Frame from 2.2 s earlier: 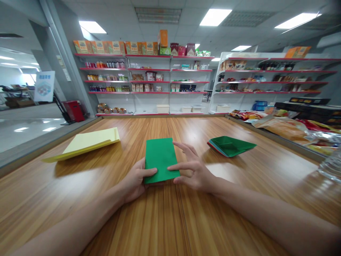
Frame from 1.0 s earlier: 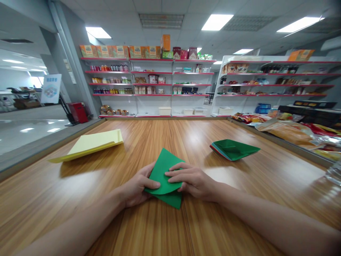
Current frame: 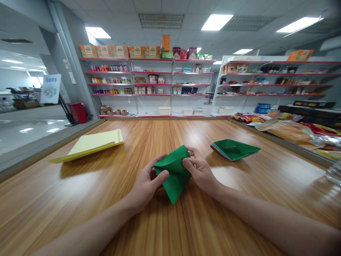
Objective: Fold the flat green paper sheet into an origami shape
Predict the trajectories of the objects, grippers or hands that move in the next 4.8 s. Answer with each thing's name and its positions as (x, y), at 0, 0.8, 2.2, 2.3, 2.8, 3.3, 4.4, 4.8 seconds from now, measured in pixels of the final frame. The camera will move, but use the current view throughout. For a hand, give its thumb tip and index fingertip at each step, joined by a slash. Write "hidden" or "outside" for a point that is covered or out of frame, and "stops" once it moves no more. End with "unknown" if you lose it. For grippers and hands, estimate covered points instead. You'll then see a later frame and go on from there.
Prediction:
green folded paper sheet: (173, 173) (173, 171) (174, 183) (175, 183) (177, 191) (178, 194) stops
left hand: (167, 170)/(168, 159) (162, 163)/(154, 167) (158, 179)/(161, 172) (157, 182)/(164, 168) (163, 216)/(171, 170) (160, 223)/(169, 172) stops
right hand: (184, 160)/(181, 171) (182, 163)/(179, 171) (189, 190)/(164, 186) (191, 191)/(164, 188) (187, 207)/(166, 204) (176, 204)/(169, 199) stops

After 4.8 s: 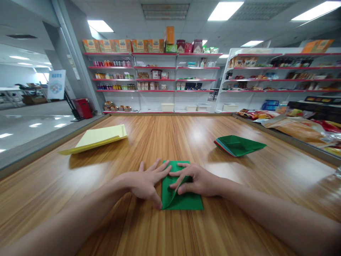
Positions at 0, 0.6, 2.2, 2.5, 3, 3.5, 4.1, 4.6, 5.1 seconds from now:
green folded paper sheet: (180, 186) (181, 186) (183, 165) (178, 167) stops
left hand: (164, 212)/(173, 166) (163, 213)/(173, 167) (173, 162)/(172, 155) (172, 162)/(169, 166) (171, 163)/(171, 156) (166, 159)/(168, 153) (166, 159)/(168, 153) (171, 161)/(170, 153) (166, 158)/(170, 154)
right hand: (178, 197)/(172, 190) (174, 191)/(170, 188) (187, 152)/(182, 160) (184, 157)/(180, 163) (184, 155)/(187, 166) (185, 154)/(192, 168) (187, 153)/(195, 169) stops

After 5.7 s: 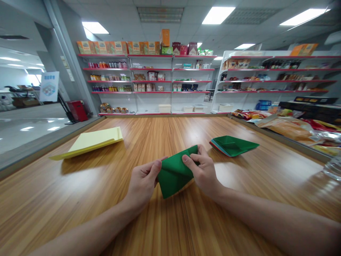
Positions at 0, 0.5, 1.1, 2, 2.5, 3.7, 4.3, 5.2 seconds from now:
left hand: (161, 162)/(168, 158) (161, 160)/(171, 162) (164, 161)/(165, 156) (160, 156)/(162, 161) (170, 165)/(173, 164) (169, 164)/(172, 165) (168, 165)/(171, 166) (169, 167)/(173, 164)

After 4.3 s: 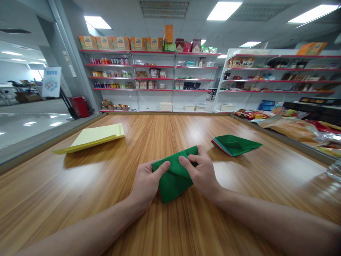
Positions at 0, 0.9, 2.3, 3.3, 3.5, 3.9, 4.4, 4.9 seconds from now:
green folded paper sheet: (175, 173) (176, 174) (175, 175) (176, 179) (179, 182) (179, 187) (181, 187) (181, 181)
left hand: (170, 162)/(173, 163) (171, 163)/(175, 161) (161, 157)/(158, 181) (172, 166)/(175, 161) (175, 168)/(179, 165) (176, 174)/(181, 177) (173, 182)/(182, 176) (174, 174)/(180, 175)
right hand: (181, 156)/(189, 171) (182, 156)/(190, 172) (182, 156)/(191, 172) (181, 159)/(190, 174) (181, 161)/(190, 175) (178, 166)/(186, 179) (179, 165)/(189, 178) (182, 159)/(192, 173)

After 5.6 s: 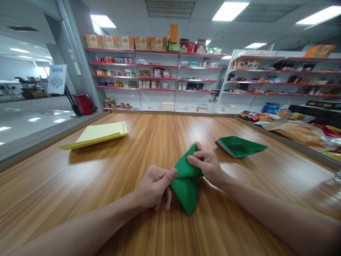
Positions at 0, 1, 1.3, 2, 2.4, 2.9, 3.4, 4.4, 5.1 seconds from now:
green folded paper sheet: (186, 179) (185, 180) (186, 172) (185, 173) (184, 174) (183, 172) (183, 174) (182, 174) (182, 177)
left hand: (176, 169)/(171, 197) (173, 175)/(162, 193) (172, 162)/(161, 179) (173, 159)/(164, 174) (174, 156)/(162, 171) (181, 169)/(175, 182) (179, 169)/(176, 184) (175, 164)/(174, 185) (179, 166)/(180, 162)

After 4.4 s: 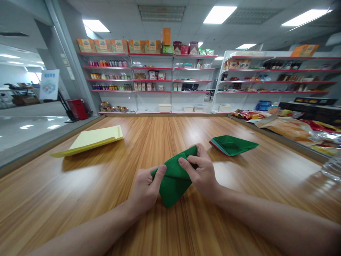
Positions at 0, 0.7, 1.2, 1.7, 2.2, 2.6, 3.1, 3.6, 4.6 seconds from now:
green folded paper sheet: (175, 176) (175, 179) (177, 178) (178, 180) (179, 193) (179, 190) (181, 189) (181, 191) (178, 199)
left hand: (168, 167)/(167, 187) (172, 168)/(173, 164) (172, 168)/(175, 162) (173, 169)/(178, 169) (172, 177)/(155, 190) (170, 176)/(163, 201) (178, 192)/(165, 205) (176, 189)/(167, 207) (173, 181)/(158, 193)
right hand: (181, 158)/(190, 173) (180, 159)/(190, 174) (181, 159)/(189, 173) (181, 160)/(190, 175) (175, 170)/(188, 181) (176, 167)/(187, 178) (175, 167)/(187, 178) (175, 168)/(187, 179) (173, 176)/(187, 185)

